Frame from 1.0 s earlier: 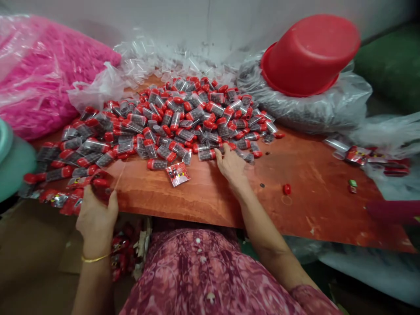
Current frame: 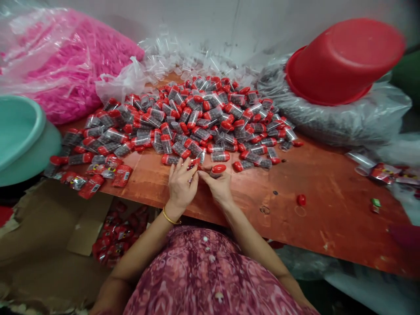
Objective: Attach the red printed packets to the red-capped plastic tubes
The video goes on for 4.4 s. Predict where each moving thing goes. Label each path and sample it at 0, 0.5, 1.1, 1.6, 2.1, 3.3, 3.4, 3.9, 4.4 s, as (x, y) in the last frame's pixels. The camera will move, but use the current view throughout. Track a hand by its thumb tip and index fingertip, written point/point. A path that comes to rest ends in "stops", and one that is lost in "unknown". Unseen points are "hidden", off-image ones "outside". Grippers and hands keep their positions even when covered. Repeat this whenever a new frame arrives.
red-capped plastic tube: (217, 170) (224, 174) (221, 174) (214, 185) (215, 182) (216, 187) (214, 183) (208, 180) (206, 178)
red printed packet: (192, 166) (200, 166) (194, 168) (195, 174) (200, 176) (198, 173) (196, 170) (191, 167) (191, 166)
left hand: (196, 173)/(197, 164) (206, 173)/(202, 181) (201, 167)/(196, 171) (198, 165)/(196, 175) (206, 173)/(203, 176) (210, 177)/(205, 174) (209, 175)/(205, 175) (204, 175)/(201, 173) (199, 171)/(205, 177)
right hand: (200, 171)/(204, 170) (205, 174)/(210, 178) (213, 177)/(213, 178) (217, 189)/(209, 175) (216, 189)/(212, 170) (210, 191)/(211, 175) (208, 187)/(210, 171) (205, 183)/(207, 170) (210, 182)/(207, 183)

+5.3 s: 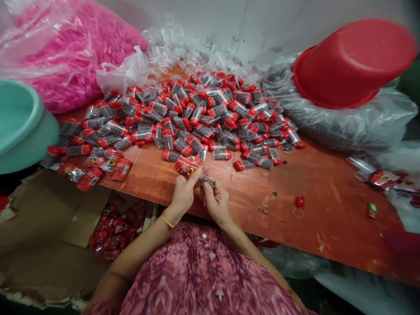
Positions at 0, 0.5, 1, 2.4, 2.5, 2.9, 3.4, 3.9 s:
red-capped plastic tube: (204, 179) (201, 178) (205, 187) (206, 190) (206, 190) (204, 191) (205, 191) (209, 193)
red printed packet: (190, 167) (195, 168) (206, 183) (206, 188) (206, 188) (204, 189) (205, 189) (209, 191)
left hand: (203, 170)/(206, 172) (208, 178)/(209, 177) (212, 191)/(214, 181) (206, 195)/(209, 183) (206, 195)/(209, 184) (205, 196)/(208, 184) stops
right hand: (205, 183)/(202, 183) (205, 184)/(199, 181) (216, 187)/(212, 185) (214, 191)/(210, 191) (214, 190)/(211, 191) (212, 192)/(210, 194) (211, 193)/(209, 197) (209, 197)/(206, 190)

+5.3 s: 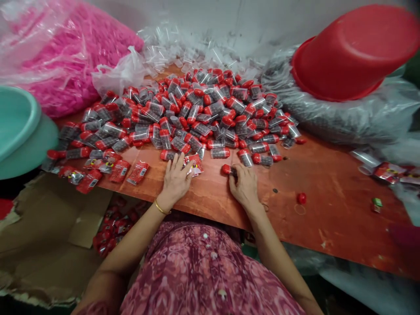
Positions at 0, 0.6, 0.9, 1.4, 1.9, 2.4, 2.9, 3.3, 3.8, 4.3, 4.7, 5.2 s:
red-capped plastic tube: (230, 171) (232, 170) (232, 170) (232, 170) (233, 169) (228, 190) (224, 190) (224, 195) (223, 194) (218, 190) (216, 182) (211, 180)
red printed packet: (193, 164) (193, 163) (195, 162) (195, 163) (197, 165) (205, 170) (209, 172) (203, 170) (206, 175) (206, 173) (203, 168) (204, 167)
left hand: (193, 172)/(192, 162) (192, 171)/(194, 164) (197, 168)/(196, 163) (201, 172)/(200, 174) (196, 160)/(194, 165) (206, 168)/(203, 173) (206, 168)/(205, 176) (204, 166)/(204, 171) (207, 169)/(207, 179) (212, 176)/(210, 179) (218, 178)/(213, 176) (216, 177)/(213, 178)
right hand: (231, 174)/(231, 166) (201, 169)/(200, 168) (200, 167)/(199, 176) (201, 172)/(198, 181) (234, 173)/(236, 166) (233, 188)/(228, 193) (230, 185)/(226, 194) (230, 190)/(223, 194) (228, 187)/(222, 195) (226, 186)/(221, 192) (224, 181)/(218, 183) (217, 183)/(210, 187)

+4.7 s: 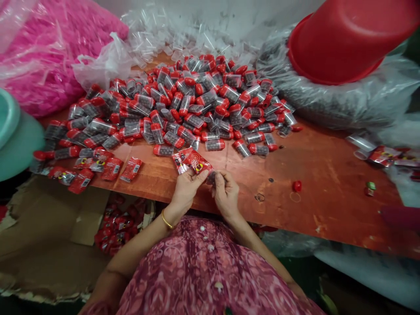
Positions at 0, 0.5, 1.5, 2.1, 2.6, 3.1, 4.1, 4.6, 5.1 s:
red printed packet: (196, 162) (197, 161) (208, 166) (214, 179) (215, 179) (213, 174) (211, 175) stops
left hand: (211, 171)/(207, 169) (209, 171)/(207, 171) (211, 178)/(213, 171) (210, 184)/(212, 177) stops
right hand: (218, 174)/(213, 177) (211, 177)/(205, 180) (212, 182)/(208, 178) (221, 180)/(217, 181) (214, 188)/(211, 177) (218, 182)/(212, 177) stops

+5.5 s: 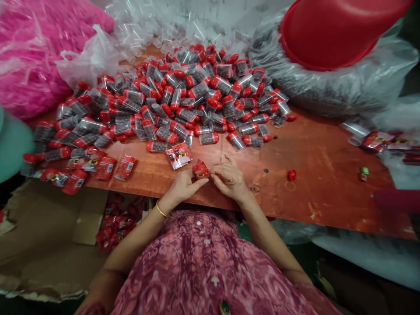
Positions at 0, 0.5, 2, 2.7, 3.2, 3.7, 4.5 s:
red printed packet: (200, 169) (190, 159) (206, 172) (203, 175) (202, 176) (202, 173) (200, 173)
left hand: (207, 180)/(207, 178) (196, 161)/(197, 165) (208, 177)/(207, 172) (204, 181)/(208, 171) (203, 180)/(205, 168) (200, 181)/(201, 167) (204, 179)/(203, 168)
right hand: (211, 174)/(209, 177) (204, 184)/(205, 173) (216, 173)/(213, 177) (206, 182)/(200, 171) (202, 181)/(197, 174) (195, 183)/(197, 177) (208, 175)/(205, 177)

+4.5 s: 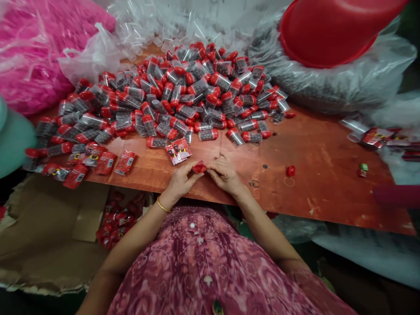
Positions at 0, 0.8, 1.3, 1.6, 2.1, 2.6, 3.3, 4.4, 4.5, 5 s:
red-capped plastic tube: (199, 169) (202, 173) (106, 206) (90, 200) (112, 160) stops
red printed packet: (199, 167) (202, 172) (102, 202) (88, 196) (113, 155) (111, 158) (109, 155) stops
red-capped plastic tube: (235, 136) (235, 136) (235, 136) (235, 136) (235, 136) (235, 136) (235, 136) (235, 136) (234, 137) (216, 150)
red-capped plastic tube: (252, 136) (252, 136) (252, 136) (252, 136) (252, 136) (252, 136) (252, 136) (252, 136) (247, 137) (235, 140)
left hand: (203, 174)/(203, 163) (202, 175)/(203, 167) (122, 203)/(120, 201) (102, 198)/(101, 200) (115, 163)/(110, 155) (134, 175)/(136, 165) (135, 173)/(134, 176) (140, 166)/(143, 165) (150, 165)/(152, 159) (181, 164)/(180, 151)
right hand: (207, 170)/(204, 172) (206, 173)/(205, 176) (208, 169)/(206, 171) (207, 170)/(204, 172) (207, 169)/(205, 171) (207, 170)/(205, 172) (207, 170)/(205, 171) (227, 149)/(225, 146) (233, 141)/(234, 134) (203, 156)/(202, 151)

